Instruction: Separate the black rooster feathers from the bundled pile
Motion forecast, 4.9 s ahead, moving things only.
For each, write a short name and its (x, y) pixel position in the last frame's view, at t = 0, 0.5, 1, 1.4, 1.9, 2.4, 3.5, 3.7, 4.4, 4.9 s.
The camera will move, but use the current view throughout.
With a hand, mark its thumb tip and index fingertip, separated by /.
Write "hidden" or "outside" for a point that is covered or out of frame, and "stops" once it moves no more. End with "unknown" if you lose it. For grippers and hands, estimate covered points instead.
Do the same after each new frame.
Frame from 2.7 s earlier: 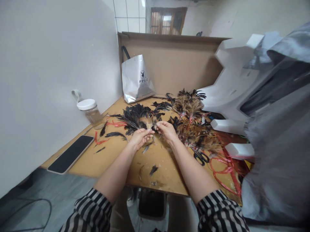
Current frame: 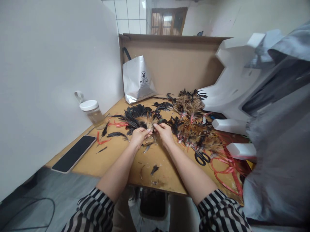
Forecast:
bunch of brown, black-tipped feathers: (148, 122) (139, 118) (144, 121) (147, 122) (148, 123) (150, 123) (139, 118) (141, 120) (147, 121) (147, 121)
left hand: (151, 130)/(150, 131) (145, 125)/(144, 126) (149, 129)/(148, 129) (151, 130)/(150, 131) (153, 132)/(152, 134) (154, 134)/(153, 136) (146, 126)/(145, 127) (147, 127)/(146, 128) (150, 130)/(150, 132) (150, 130)/(150, 131)
right hand: (155, 124)/(156, 129) (154, 121)/(155, 125) (153, 126)/(153, 126) (153, 127)/(153, 129) (153, 128)/(152, 130) (152, 129)/(154, 134) (162, 117)/(162, 120) (161, 117)/(162, 119) (153, 123)/(154, 125) (152, 124)/(152, 126)

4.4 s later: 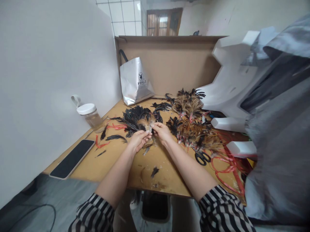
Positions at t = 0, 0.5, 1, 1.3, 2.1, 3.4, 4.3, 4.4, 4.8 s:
bunch of brown, black-tipped feathers: (145, 123) (146, 122) (146, 122) (136, 118) (127, 120) (130, 119) (148, 125) (149, 125) (153, 125)
left hand: (149, 132)/(149, 133) (149, 131)/(149, 133) (149, 132)/(149, 134) (142, 127)/(142, 128) (133, 126)/(133, 125) (137, 126)/(137, 125) (150, 133)/(150, 134) (150, 133)/(150, 134) (152, 134)/(151, 136)
right hand: (152, 125)/(153, 126) (151, 126)/(151, 127) (149, 128)/(149, 129) (156, 123)/(155, 123) (149, 124)/(147, 123) (159, 122)/(160, 126) (154, 130)/(156, 132) stops

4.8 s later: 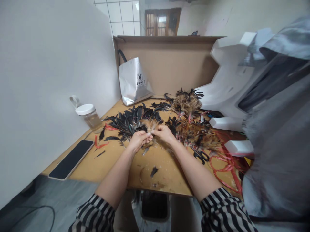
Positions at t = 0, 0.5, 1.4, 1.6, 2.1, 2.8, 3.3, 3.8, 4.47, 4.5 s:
bunch of brown, black-tipped feathers: (152, 125) (151, 124) (152, 125) (150, 123) (134, 119) (132, 118) (127, 120) (127, 120) (130, 120) (129, 119)
left hand: (151, 134)/(151, 136) (152, 135)/(152, 136) (153, 136)/(153, 140) (149, 132)/(149, 136) (139, 126)/(140, 126) (137, 125)/(138, 126) (134, 125)/(135, 125) (133, 125)/(134, 125) (136, 125)/(137, 125) (136, 125)/(137, 125)
right hand: (152, 132)/(154, 133) (151, 131)/(152, 134) (151, 132)/(154, 136) (152, 131)/(152, 132) (150, 126)/(151, 127) (156, 123)/(157, 124) (155, 125)/(155, 122) (148, 139)/(148, 139) (152, 126)/(150, 125) (152, 126)/(150, 125)

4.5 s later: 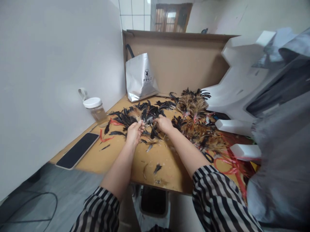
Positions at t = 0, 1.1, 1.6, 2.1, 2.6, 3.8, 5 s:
bunch of brown, black-tipped feathers: (136, 115) (128, 114) (130, 115) (126, 116) (121, 115) (122, 117) (126, 117)
pile of loose black feathers: (145, 113) (145, 113) (145, 113) (145, 113) (145, 113) (149, 105) (151, 106)
left hand: (142, 122)/(142, 122) (136, 119)/(136, 119) (137, 120)/(138, 120) (136, 120)/(136, 120) (131, 119)/(131, 119) (131, 120)/(132, 120) (135, 121)/(135, 120)
right hand: (157, 123)/(155, 123) (153, 126)/(151, 125) (160, 122)/(160, 124) (170, 116)/(171, 118) (154, 117)/(155, 120) (164, 108)/(163, 108) (166, 114)/(166, 115)

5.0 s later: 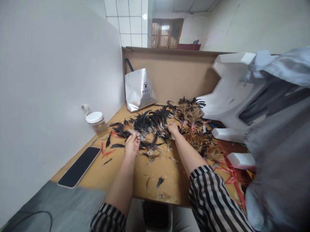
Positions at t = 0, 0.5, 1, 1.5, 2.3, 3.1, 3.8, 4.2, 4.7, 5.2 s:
bunch of brown, black-tipped feathers: (128, 130) (128, 130) (128, 130) (128, 129) (133, 129) (141, 125) (154, 131) (158, 133) stops
left hand: (136, 134)/(136, 133) (136, 134)/(136, 133) (136, 134)/(136, 133) (136, 134)/(136, 133) (140, 135)/(141, 134) (147, 133)/(147, 133) (158, 139)/(158, 140) (160, 141)/(160, 143) (162, 143)/(161, 146) (161, 144)/(162, 146)
right hand: (165, 125)/(165, 125) (156, 131)/(158, 128) (162, 126)/(162, 127) (164, 124)/(163, 124) (163, 126)/(163, 126) (167, 141)/(167, 143) (164, 138)/(163, 138) (162, 140)/(161, 140) (162, 140)/(162, 141) (162, 141)/(162, 143)

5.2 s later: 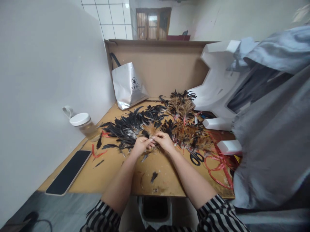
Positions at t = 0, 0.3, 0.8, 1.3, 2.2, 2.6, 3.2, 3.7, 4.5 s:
bunch of brown, black-tipped feathers: (151, 130) (148, 129) (129, 124) (127, 124) (137, 125) (141, 128) (145, 128) (148, 129) (132, 124)
left hand: (153, 140)/(154, 142) (149, 137)/(150, 139) (135, 130)/(136, 129) (135, 130)/(136, 130) (144, 133)/(144, 134) (146, 135)/(147, 136) (148, 137)/(150, 138) (150, 138)/(150, 141) (139, 131)/(140, 131)
right hand: (153, 137)/(154, 139) (153, 136)/(152, 137) (154, 120)/(154, 120) (152, 118)/(152, 119) (152, 134)/(151, 133) (149, 136)/(147, 136) (150, 134)/(152, 136) (149, 135)/(151, 136) (162, 126)/(161, 127)

